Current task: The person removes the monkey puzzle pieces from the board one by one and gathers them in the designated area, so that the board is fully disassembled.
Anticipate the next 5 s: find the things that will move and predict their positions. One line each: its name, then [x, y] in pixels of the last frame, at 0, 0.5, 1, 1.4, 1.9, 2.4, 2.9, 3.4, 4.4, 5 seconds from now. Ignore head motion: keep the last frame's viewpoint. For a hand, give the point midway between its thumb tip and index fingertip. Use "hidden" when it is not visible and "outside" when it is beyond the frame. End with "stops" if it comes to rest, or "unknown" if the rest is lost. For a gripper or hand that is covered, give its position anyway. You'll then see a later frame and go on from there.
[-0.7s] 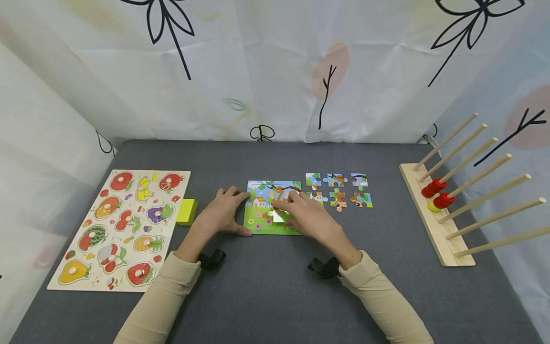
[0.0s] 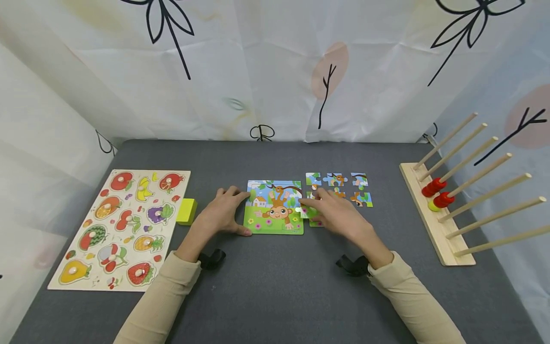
green puzzle piece with flower and monkey's chin: [308, 212] [329, 214] [339, 219] stops
right hand: [306, 214] [326, 214] [336, 219] [334, 220] [335, 220] [331, 221] [313, 219] [294, 220] [283, 226] [283, 227]

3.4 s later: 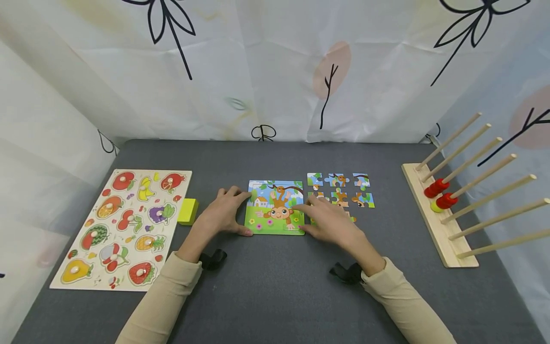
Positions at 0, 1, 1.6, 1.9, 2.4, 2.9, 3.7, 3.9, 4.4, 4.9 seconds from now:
green corner puzzle piece with monkey's hand: [296, 225] [296, 225] [296, 225] [296, 225] [293, 224] [292, 225] [293, 224] [293, 223] [302, 218] [336, 217]
right hand: [296, 220] [284, 227] [285, 227] [284, 227] [284, 227] [285, 227] [288, 226] [288, 225] [301, 220] [332, 218]

